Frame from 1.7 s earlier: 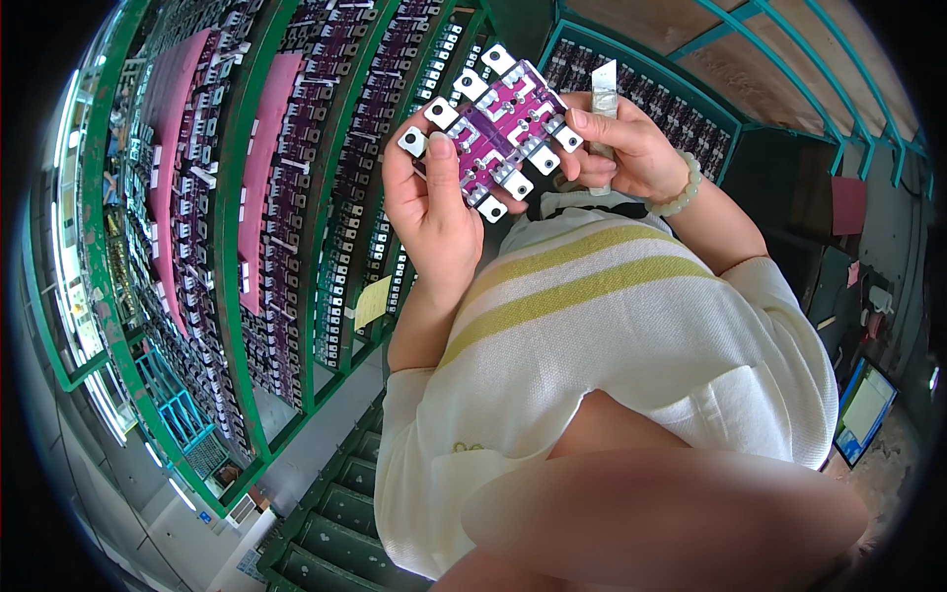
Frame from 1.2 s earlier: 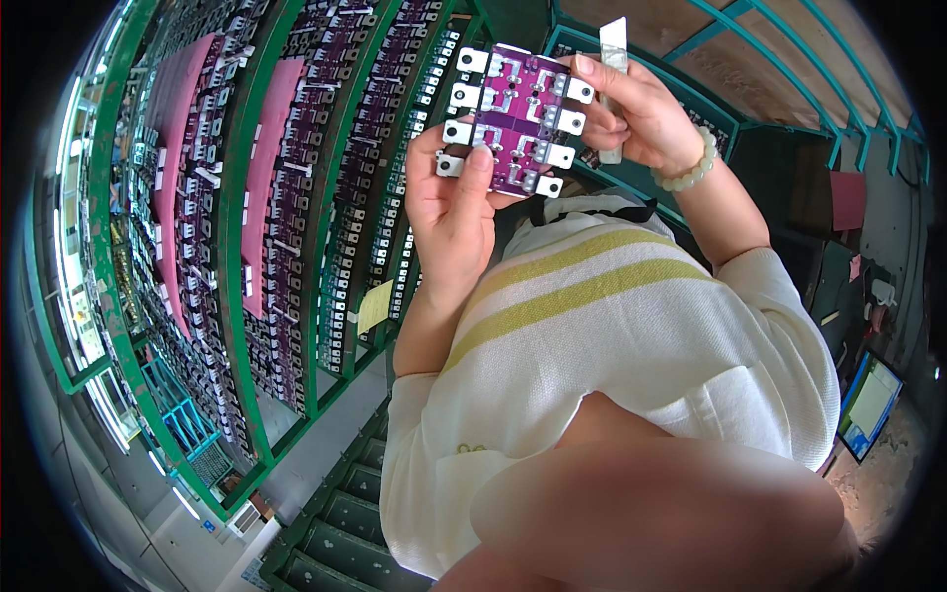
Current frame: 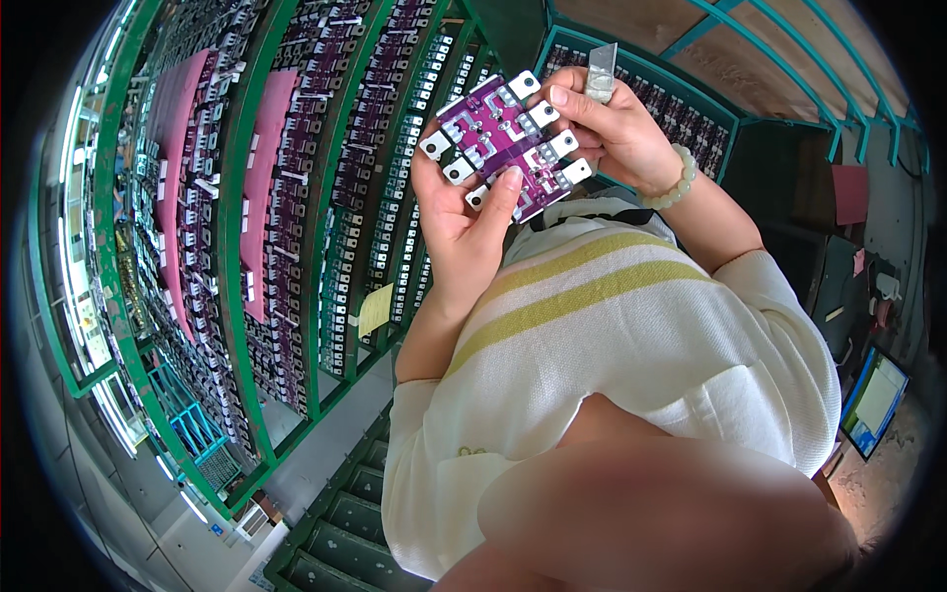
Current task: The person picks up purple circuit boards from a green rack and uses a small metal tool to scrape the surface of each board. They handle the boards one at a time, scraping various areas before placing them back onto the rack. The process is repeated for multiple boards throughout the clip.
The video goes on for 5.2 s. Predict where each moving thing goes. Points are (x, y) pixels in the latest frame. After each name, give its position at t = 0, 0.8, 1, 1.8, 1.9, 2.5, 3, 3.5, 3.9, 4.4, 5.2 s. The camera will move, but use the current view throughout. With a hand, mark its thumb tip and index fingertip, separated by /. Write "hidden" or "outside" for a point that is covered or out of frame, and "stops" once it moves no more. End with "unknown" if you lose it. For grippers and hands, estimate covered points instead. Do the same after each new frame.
purple circuit board: (505, 148) (468, 142) (469, 143) (490, 160) (493, 163) (469, 161) (457, 154) (446, 152) (442, 157) (454, 155) (492, 133)
small metal scraper blade: (599, 86) (594, 101) (595, 103) (602, 104) (600, 104) (831, 300) (825, 362) (824, 350) (780, 281) (572, 91) (591, 44)
left hand: (513, 171)/(458, 120) (480, 163)/(417, 124) (471, 162)/(416, 125) (501, 176)/(423, 144) (503, 179)/(424, 146) (484, 176)/(406, 154) (473, 171)/(396, 143) (459, 169)/(380, 148) (460, 175)/(378, 153) (486, 187)/(402, 153) (514, 184)/(440, 123)
right hand: (555, 89)/(535, 102) (556, 122)/(537, 123) (558, 123)/(538, 126) (555, 124)/(533, 122) (555, 125)/(530, 121) (919, 353)/(889, 365) (909, 384)/(883, 397) (905, 352)/(880, 377) (869, 224)/(837, 217) (527, 90)/(502, 115) (541, 45)/(518, 69)

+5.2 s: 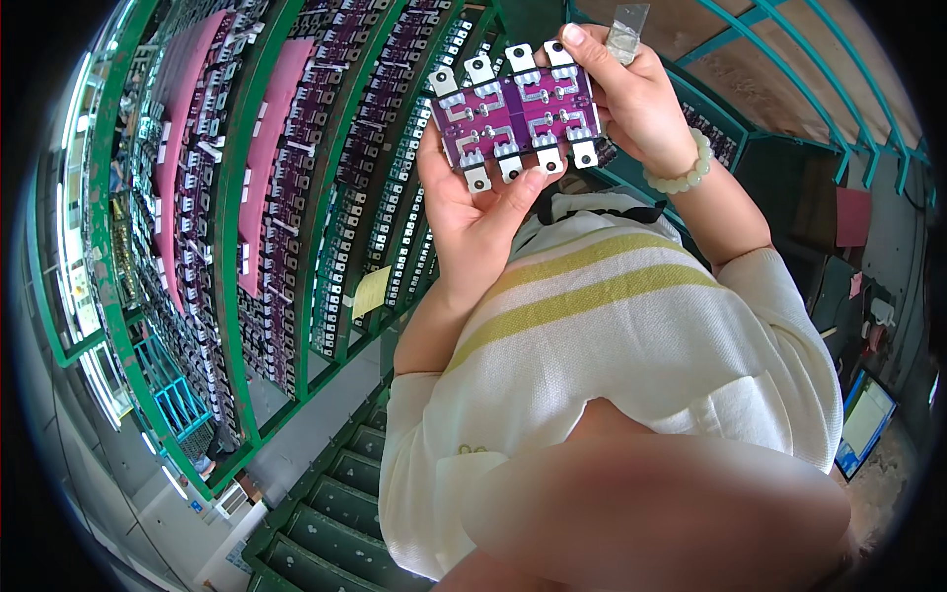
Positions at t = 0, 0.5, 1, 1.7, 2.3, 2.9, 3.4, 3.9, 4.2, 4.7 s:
purple circuit board: (515, 115) (512, 113) (521, 113) (537, 115) (557, 123) (552, 124) (557, 134) (541, 156) stops
small metal scraper blade: (623, 38) (625, 34) (632, 35) (643, 39) (648, 47) (636, 47) (623, 51) (614, 80) (614, 86) (620, 97)
left hand: (534, 170)/(462, 101) (533, 169)/(448, 96) (545, 177)/(453, 97) (563, 180)/(466, 95) (456, 109)/(498, 86) (460, 107)/(502, 96) (461, 123)/(500, 108) (511, 124)/(510, 95) (524, 123)/(517, 110) (525, 125)/(519, 115)
right hand: (573, 33)/(546, 55) (576, 32)/(548, 52) (585, 31)/(557, 52) (597, 30)/(569, 52) (594, 38)/(580, 66) (580, 38)/(571, 65) (560, 61)/(567, 81) (547, 94)/(553, 109) (544, 104)/(553, 115) (544, 116)/(554, 118)

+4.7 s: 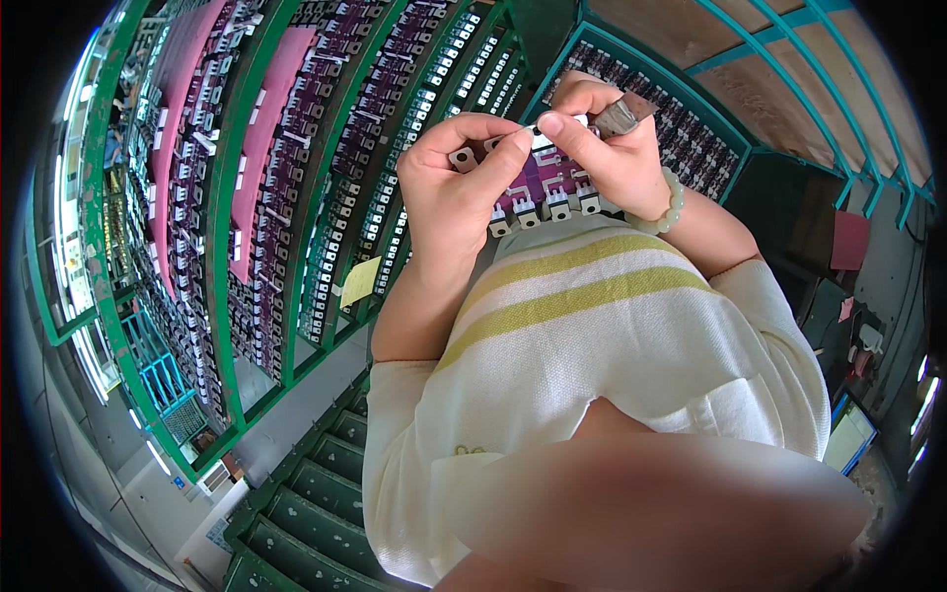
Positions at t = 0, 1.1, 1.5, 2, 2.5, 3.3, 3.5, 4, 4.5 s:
purple circuit board: (533, 173) (540, 169) (535, 166) (528, 155) (526, 162) (525, 163) (524, 154) (523, 153) (525, 146)
small metal scraper blade: (621, 115) (619, 86) (618, 78) (613, 73) (611, 77) (596, 69) (601, 65) (583, 55) (589, 56)
left hand: (521, 137)/(516, 125) (463, 136)/(508, 107) (440, 140)/(509, 102) (468, 134)/(498, 101) (464, 137)/(497, 108) (431, 125)/(483, 99) (429, 114)/(481, 97) (421, 115)/(473, 97) (431, 100)/(485, 88)
right hand: (541, 129)/(551, 132) (558, 92)/(559, 115) (563, 76)/(552, 103) (556, 71)/(548, 99) (550, 76)/(546, 105) (548, 70)/(545, 97) (548, 69)/(547, 90) (526, 68)/(529, 88) (533, 70)/(535, 86)

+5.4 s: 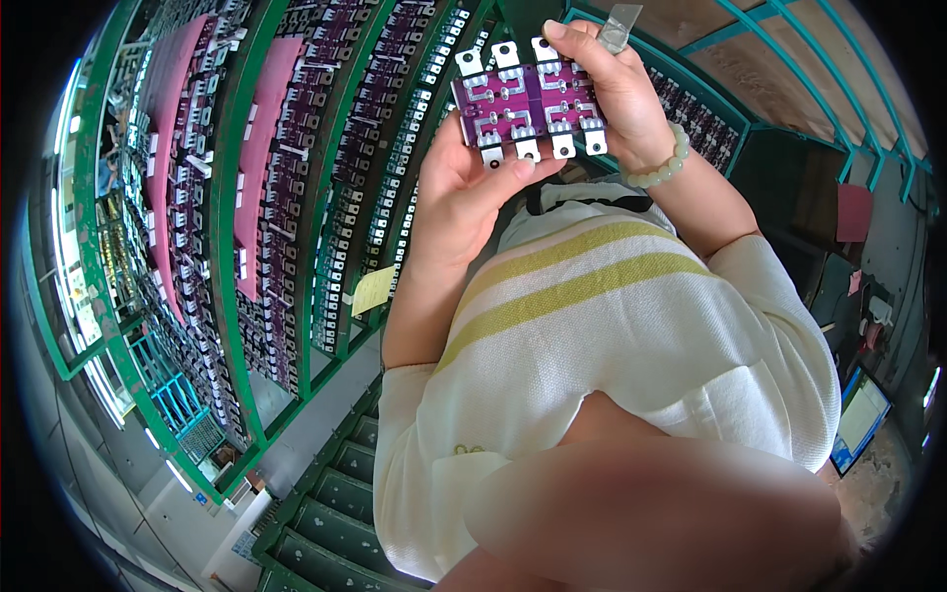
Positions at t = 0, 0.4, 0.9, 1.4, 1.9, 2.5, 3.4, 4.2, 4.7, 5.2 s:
purple circuit board: (531, 101) (534, 104) (517, 96) (503, 119) (498, 113) (516, 112) (437, 131) hidden (61, 163) (62, 163)
small metal scraper blade: (616, 31) (618, 29) (625, 54) (663, 109) (671, 103) (679, 103) (612, 122) hidden hidden hidden
left hand: (523, 153)/(511, 99) (533, 168)/(507, 94) (522, 161)/(487, 86) (482, 124)/(450, 87) (500, 118)/(415, 75) (500, 123)/(368, 106) (414, 132)/(284, 145) (322, 358)/(288, 392) (326, 366)/(294, 396) (327, 365)/(295, 391)
right hand: (553, 29)/(561, 53) (567, 24)/(558, 51) (598, 33)/(559, 44) (583, 98)/(573, 74) (586, 81)/(580, 64) (600, 78)/(595, 63) (526, 76)/(497, 65) unknown

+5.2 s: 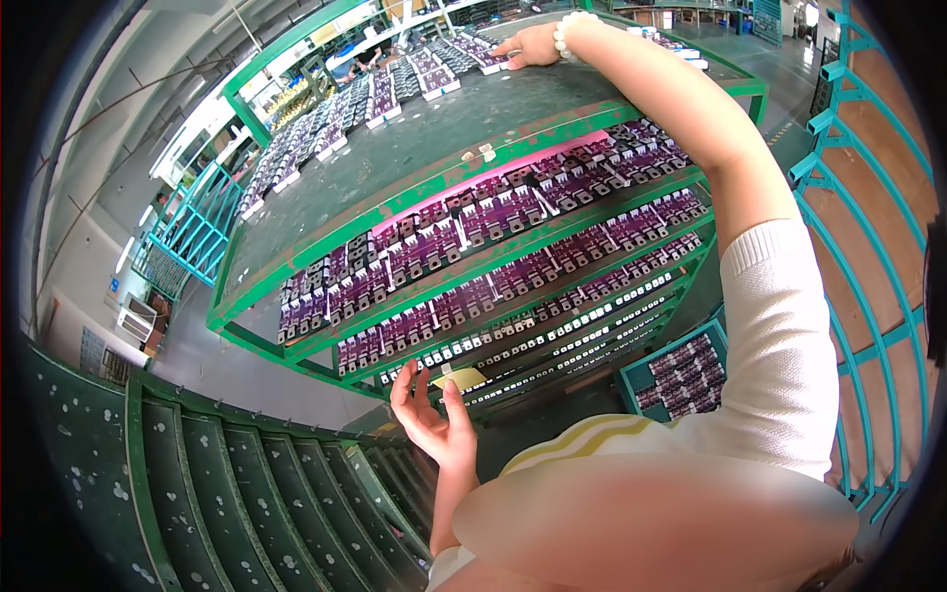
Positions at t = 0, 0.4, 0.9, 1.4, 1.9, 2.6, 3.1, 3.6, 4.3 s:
purple circuit board: (673, 47) (673, 47) (658, 46) (643, 113) (654, 317) (708, 343) (695, 348) (682, 358) (678, 357)
small metal scraper blade: hidden hidden hidden (720, 125) (722, 332) (763, 387) (749, 392) (740, 404) (735, 396)
right hand: (509, 69)/(490, 53) (615, 32)/(644, 22) (661, 70)/(685, 67) (682, 172)/(691, 64) (680, 368)/(700, 273) (740, 383)/(725, 356) (729, 385)/(711, 357) (714, 393)/(700, 365) (708, 381)/(697, 363)

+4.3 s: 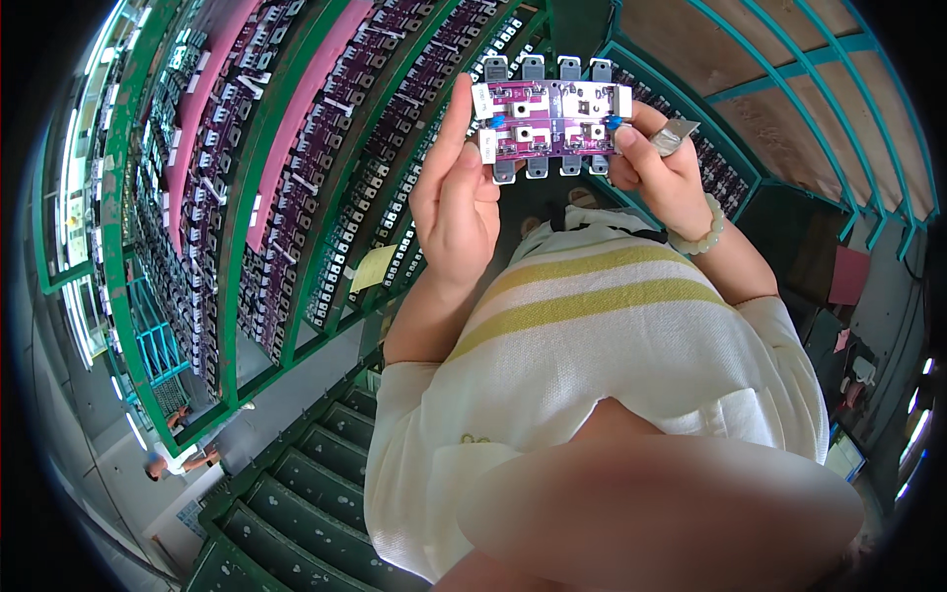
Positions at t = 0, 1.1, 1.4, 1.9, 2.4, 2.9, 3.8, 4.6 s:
purple circuit board: (552, 118) (539, 126) (535, 130) (531, 122) (537, 121) (538, 124) (537, 114) (530, 104)
small metal scraper blade: (672, 138) (661, 137) (653, 137) (653, 114) (655, 114) (658, 133) (658, 124) (655, 118)
left hand: (467, 150)/(461, 81) (489, 148)/(452, 99) (485, 148)/(449, 99) (482, 142)/(447, 97) (508, 155)/(451, 89) (507, 157)/(453, 94) (505, 152)/(453, 89) (486, 139)/(438, 83)
right hand: (618, 130)/(588, 112) (607, 132)/(577, 110) (601, 134)/(572, 120) (602, 118)/(570, 113) (607, 115)/(572, 107) (607, 131)/(576, 111) (610, 123)/(576, 112) (602, 125)/(576, 96)

